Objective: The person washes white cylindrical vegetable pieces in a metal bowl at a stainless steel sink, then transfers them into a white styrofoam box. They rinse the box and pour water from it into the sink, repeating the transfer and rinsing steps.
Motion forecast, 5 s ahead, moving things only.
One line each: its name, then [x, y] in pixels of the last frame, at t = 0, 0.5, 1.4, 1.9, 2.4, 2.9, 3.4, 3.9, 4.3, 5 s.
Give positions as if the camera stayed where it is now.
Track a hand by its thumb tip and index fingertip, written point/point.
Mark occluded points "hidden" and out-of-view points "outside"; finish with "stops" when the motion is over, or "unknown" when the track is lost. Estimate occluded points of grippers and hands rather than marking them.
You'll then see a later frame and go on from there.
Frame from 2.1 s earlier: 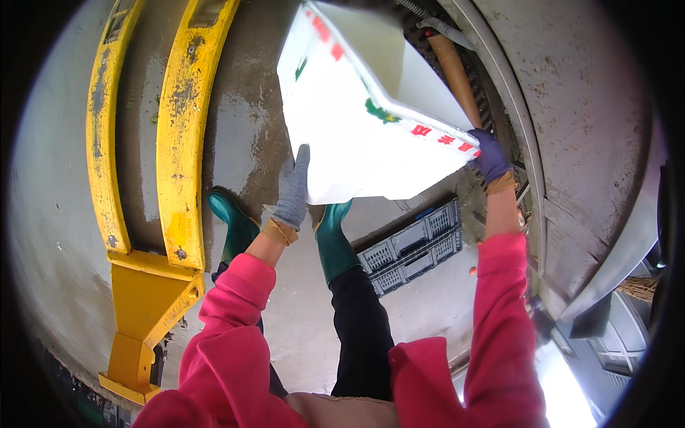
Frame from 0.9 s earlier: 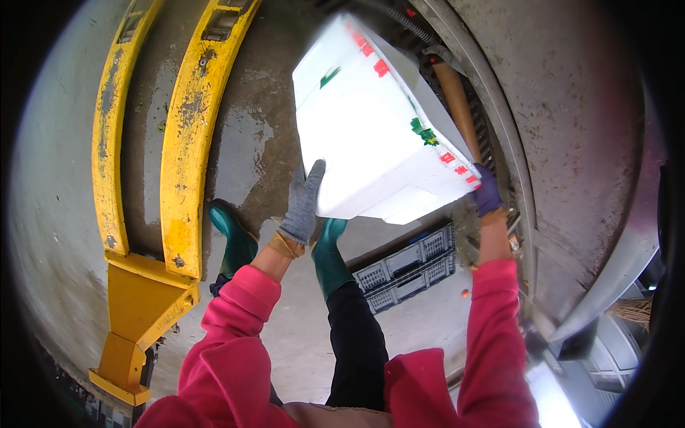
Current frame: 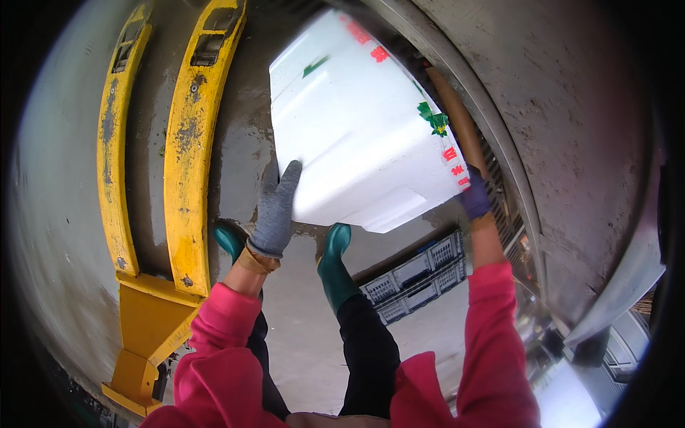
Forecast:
white styrofoam box with red and green print: [359, 128] [329, 114] [342, 82] [304, 104] [183, 138] [89, 197] hidden hidden hidden hidden
left hand: [296, 164]/[299, 159] [270, 153]/[265, 147] [323, 96]/[275, 61] [255, 130]/[224, 85] [120, 237]/[117, 204] [87, 314]/[83, 293] unknown
right hand: [465, 165]/[454, 159] [420, 164]/[418, 153] [365, 134]/[349, 129] [317, 144]/[307, 140] [284, 178]/[279, 169] [188, 219]/[190, 197] unknown

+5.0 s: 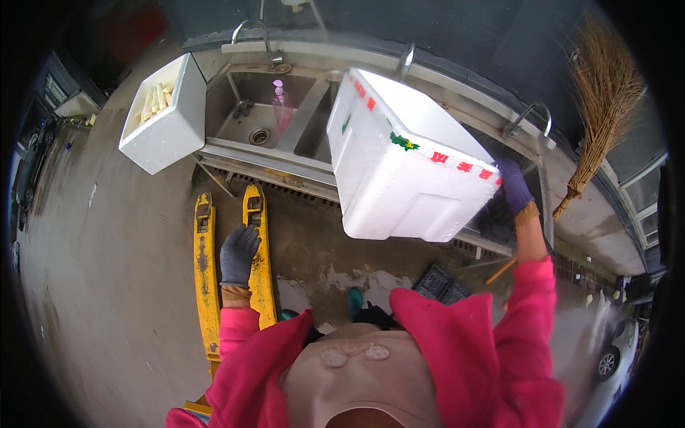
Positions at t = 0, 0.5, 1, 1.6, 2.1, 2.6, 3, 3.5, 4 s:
white styrofoam box with red and green print: [407, 160] [420, 155] [420, 157] [421, 161] [423, 163] [422, 162] stops
left hand: [233, 234]/[244, 225] [213, 265]/[223, 257] [206, 266]/[218, 258] [211, 265]/[222, 255] [213, 257]/[226, 251] [217, 255]/[230, 250] [219, 256]/[231, 250] [220, 262]/[232, 255] [223, 267]/[234, 260]
right hand: [499, 160]/[490, 170] [506, 157]/[499, 162] [499, 171]/[494, 174] [491, 171]/[489, 175] [491, 168]/[488, 172] [491, 170]/[485, 172] [492, 173]/[486, 174] [493, 169]/[487, 172] [497, 160]/[488, 162]

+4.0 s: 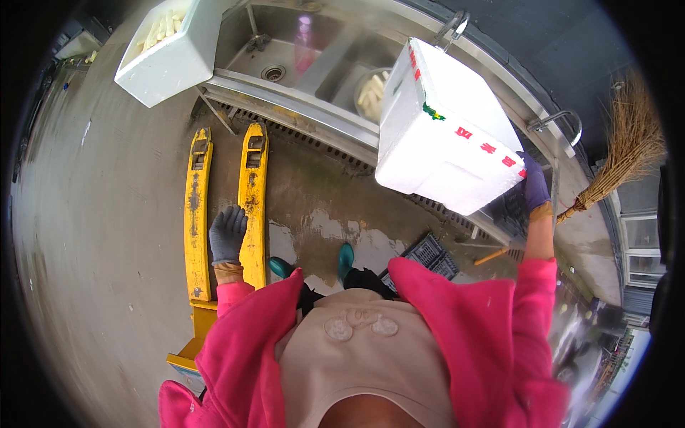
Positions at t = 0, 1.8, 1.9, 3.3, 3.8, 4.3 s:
white styrofoam box with red and green print: [445, 131] [426, 111] [425, 110] [393, 50] [396, 47] [393, 23]
left hand: [218, 213]/[230, 205] [343, 97]/[348, 54] [347, 89]/[359, 45] [372, 84]/[374, 66] [338, 44]/[342, 14] [346, 67]/[350, 46]
right hand: [525, 155]/[516, 153] [504, 153]/[500, 145] [503, 152]/[499, 143] [451, 116]/[441, 114] [441, 121]/[433, 119] [447, 90]/[442, 86]

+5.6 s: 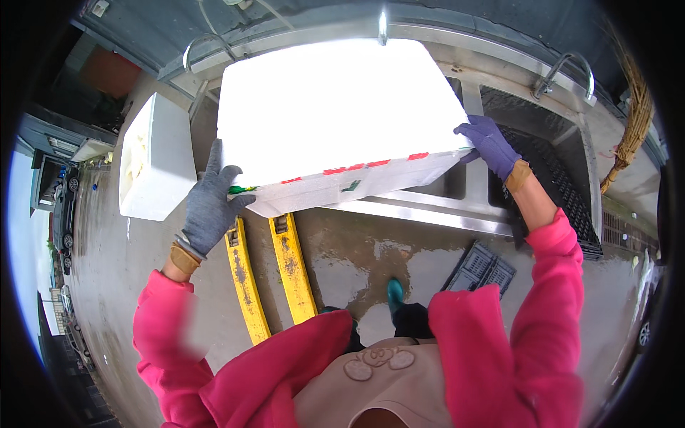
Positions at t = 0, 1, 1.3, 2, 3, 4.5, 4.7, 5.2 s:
white styrofoam box with red and green print: [340, 123] [380, 111] [341, 125] [249, 204] [262, 305] [219, 299] [197, 299] [244, 159]
left hand: [248, 196]/[235, 175] [287, 162]/[276, 140] [243, 188]/[230, 164] [148, 247]/[133, 195] [224, 313]/[218, 300] [200, 365]/[184, 355] [189, 380]/[168, 373] [186, 249]/[160, 226]
right hand: [458, 128]/[453, 128] [491, 104]/[487, 108] [454, 107]/[448, 106] [399, 139]/[392, 144] [321, 297]/[321, 289] [299, 272]/[300, 253] [294, 267]/[297, 239] [394, 126]/[395, 124]

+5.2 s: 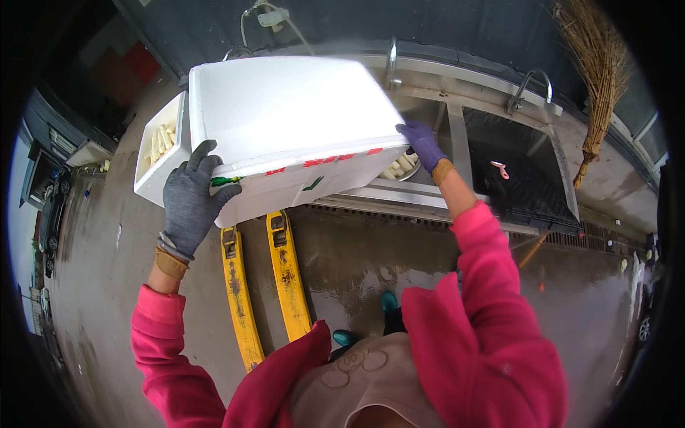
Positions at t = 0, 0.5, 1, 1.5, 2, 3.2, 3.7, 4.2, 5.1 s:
white styrofoam box with red and green print: [291, 131] [344, 122] [353, 123] [353, 125] [352, 124] stops
left hand: [233, 190]/[216, 164] [304, 161]/[288, 143] [306, 162]/[289, 146] [310, 161]/[292, 147] [308, 163]/[292, 145] [313, 159]/[297, 139] [316, 158]/[298, 137] [313, 160]/[296, 140] [301, 150]/[286, 126]
right hand: [397, 125]/[396, 126] [445, 116]/[439, 117] [466, 157]/[460, 147] [478, 203]/[468, 196] [466, 198]/[457, 194] [479, 211]/[471, 205] [473, 208]/[464, 202] [472, 211]/[464, 204] [481, 210]/[473, 204]

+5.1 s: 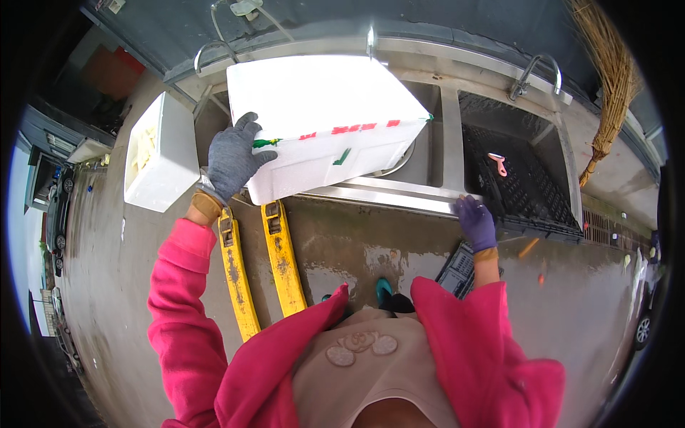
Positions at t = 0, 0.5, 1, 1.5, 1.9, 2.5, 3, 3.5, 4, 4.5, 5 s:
white styrofoam box with red and green print: [321, 124] [320, 106] [306, 103] [316, 106] [311, 109] [304, 104] [303, 101] [308, 102] [316, 101] [313, 100] [305, 102]
left hand: [270, 154]/[254, 129] [257, 161]/[243, 136] [260, 164]/[248, 140] [278, 166]/[266, 146] [280, 170]/[268, 154] [285, 169]/[267, 156] [281, 180]/[264, 157] [286, 181]/[271, 157] [291, 179]/[275, 159] [292, 177]/[271, 158] [295, 184]/[271, 164]
right hand: [477, 205]/[469, 197] [478, 198]/[469, 191] [477, 197]/[468, 189] [471, 178]/[460, 171] [471, 146]/[459, 141] [376, 89]/[375, 87] [386, 128]/[374, 121] [376, 95]/[373, 85] [389, 117]/[382, 105] [391, 128]/[389, 120] [412, 132]/[422, 118]

